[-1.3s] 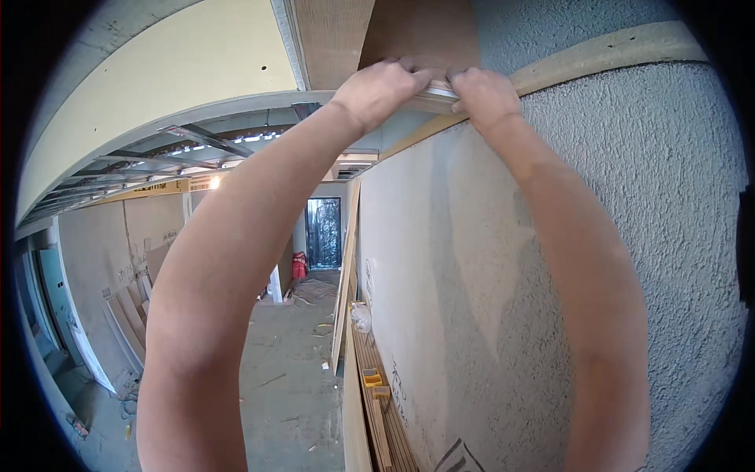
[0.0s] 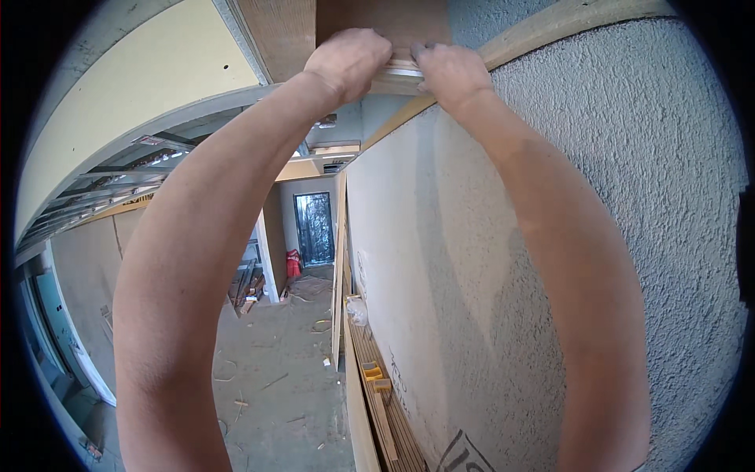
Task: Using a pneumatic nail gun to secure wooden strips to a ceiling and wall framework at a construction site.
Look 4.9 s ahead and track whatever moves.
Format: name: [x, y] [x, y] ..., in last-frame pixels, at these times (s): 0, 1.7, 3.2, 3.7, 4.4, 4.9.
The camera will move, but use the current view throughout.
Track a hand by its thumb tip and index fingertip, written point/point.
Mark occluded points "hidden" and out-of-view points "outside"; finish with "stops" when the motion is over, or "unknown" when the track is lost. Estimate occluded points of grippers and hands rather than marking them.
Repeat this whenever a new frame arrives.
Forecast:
pneumatic nail gun with blue hose: hidden outside [492, 74] [483, 63] [461, 57] [449, 60]
pale-edged wooden strip: [402, 66] hidden [375, 53] [376, 58] [360, 47] [362, 55]
left hand: [359, 67]/[372, 61] [372, 71]/[370, 63] [386, 75]/[385, 82] [386, 75]/[385, 80] [359, 72]/[361, 58] [350, 84]/[342, 81]
right hand: [427, 78]/[427, 59] outside [473, 78]/[474, 93] [463, 67]/[467, 80] [460, 77]/[459, 84] [451, 77]/[457, 95]

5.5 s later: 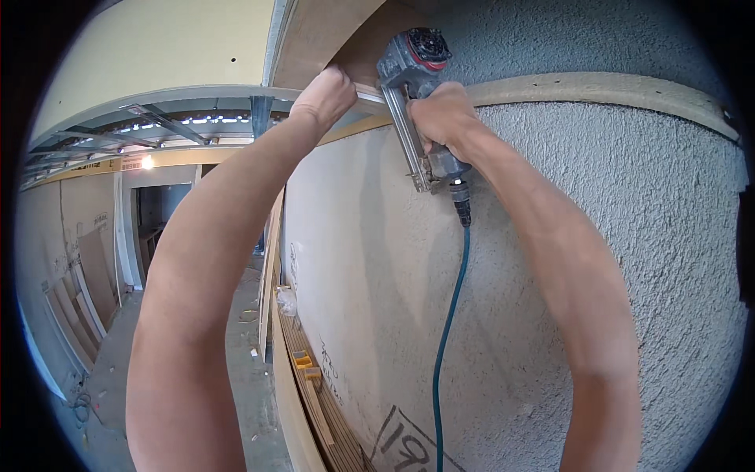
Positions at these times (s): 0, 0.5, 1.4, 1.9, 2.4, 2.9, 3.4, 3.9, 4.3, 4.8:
pneumatic nail gun with blue hose: [419, 100] [427, 102] [380, 101] [391, 103] [415, 106] [363, 333] outside outside stops
pale-edged wooden strip: [367, 92] [382, 93] [304, 63] stops
left hand: [333, 96]/[327, 91] [352, 102]/[349, 92] outside outside outside outside unknown
right hand: [416, 111]/[419, 124] [424, 111]/[424, 124] [372, 97]/[372, 106] [385, 106]/[382, 118] [406, 114]/[403, 124] [354, 354]/[365, 333] outside outside outside outside

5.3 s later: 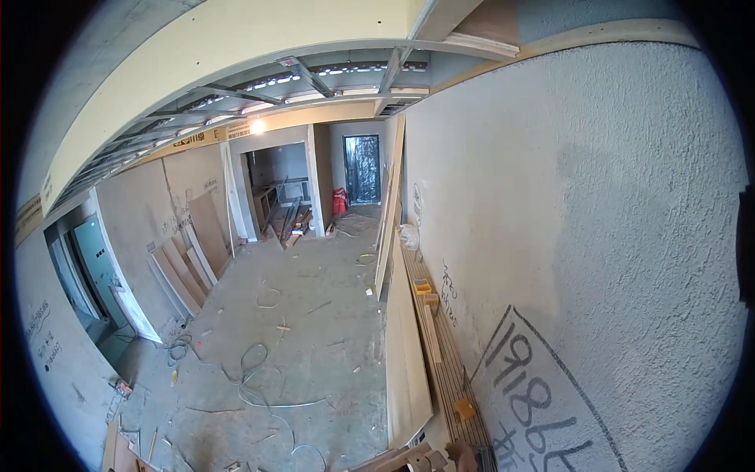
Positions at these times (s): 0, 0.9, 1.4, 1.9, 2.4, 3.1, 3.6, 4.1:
wooden stepladder: [401, 460] [401, 460] [401, 460] [401, 460] [401, 460] outside outside outside
right hand: [436, 461]/[445, 452] [457, 431]/[461, 411] unknown

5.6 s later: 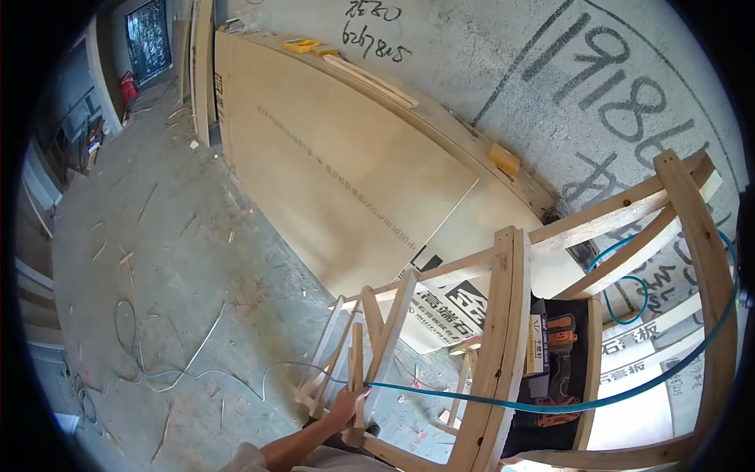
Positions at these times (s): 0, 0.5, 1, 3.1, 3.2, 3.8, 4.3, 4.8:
wooden stepladder: [507, 342] [494, 328] [425, 275] [534, 287] stops
short wooden strip: [352, 378] [333, 333] hidden hidden hidden hidden hidden [692, 334]
long wooden strip: [359, 375] [337, 336] hidden hidden hidden [551, 17] [583, 29] [629, 52]
left hand: [367, 388]/[368, 391] [341, 351]/[344, 357] [337, 326]/[340, 308] unknown
right hand: [497, 427]/[512, 430] [492, 431]/[498, 432] [436, 415]/[440, 408] [566, 332]/[561, 323] [582, 319]/[576, 309] [598, 80]/[576, 75] [577, 104]/[560, 94] [600, 70]/[592, 73]

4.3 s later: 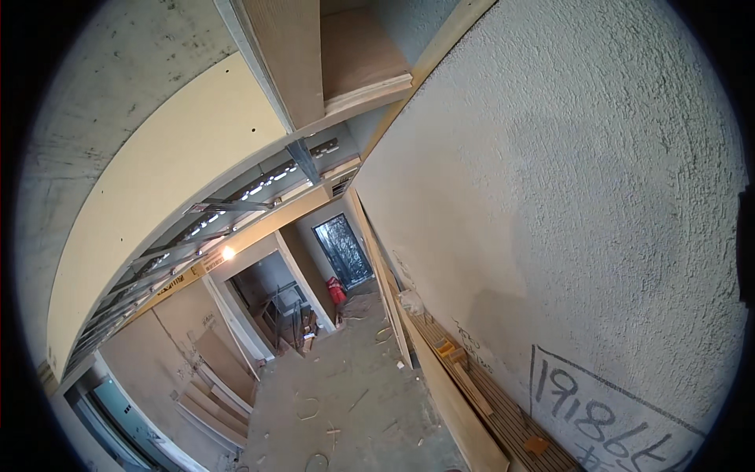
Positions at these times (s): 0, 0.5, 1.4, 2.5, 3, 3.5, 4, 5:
pneumatic nail gun with blue hose: outside outside outside outside [518, 453] [456, 395] [349, 290] [379, 404]
long wooden strip: outside outside outside outside outside outside outside [229, 402]
left hand: outside outside outside outside outside outside outside [261, 403]/[254, 377]
right hand: outside outside outside outside [513, 462]/[521, 461] [457, 400]/[466, 403] [339, 246]/[345, 254] [396, 416]/[390, 412]

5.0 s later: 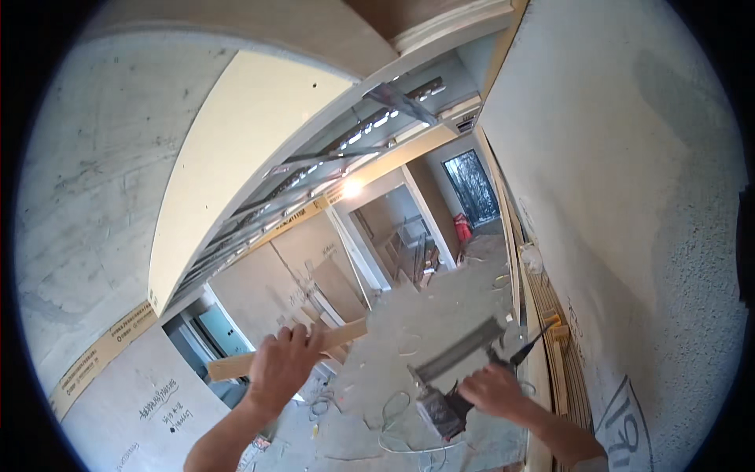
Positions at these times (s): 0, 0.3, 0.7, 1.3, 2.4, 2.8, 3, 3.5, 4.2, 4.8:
pneumatic nail gun with blue hose: [458, 380] [424, 431] hidden hidden [451, 226] [445, 199] [445, 206] [440, 198] [391, 143] [394, 143]
long wooden strip: [287, 350] [439, 65] outside [294, 9] [315, 17] [298, 8] stops
left hand: [323, 355]/[320, 328] [431, 88]/[454, 43] outside [353, 23]/[329, 26] [369, 60]/[344, 37] [346, 24]/[336, 23] [349, 24]/[339, 21] [354, 20]/[340, 17] [355, 25]/[338, 20] [381, 41]/[339, 27]
right hand: [472, 396]/[468, 390] [430, 447]/[426, 439] outside/[431, 466] outside [428, 244]/[423, 238] [436, 203]/[429, 187] [433, 209]/[428, 194] [432, 193]/[426, 178] [396, 131]/[387, 114] [398, 129]/[390, 113]

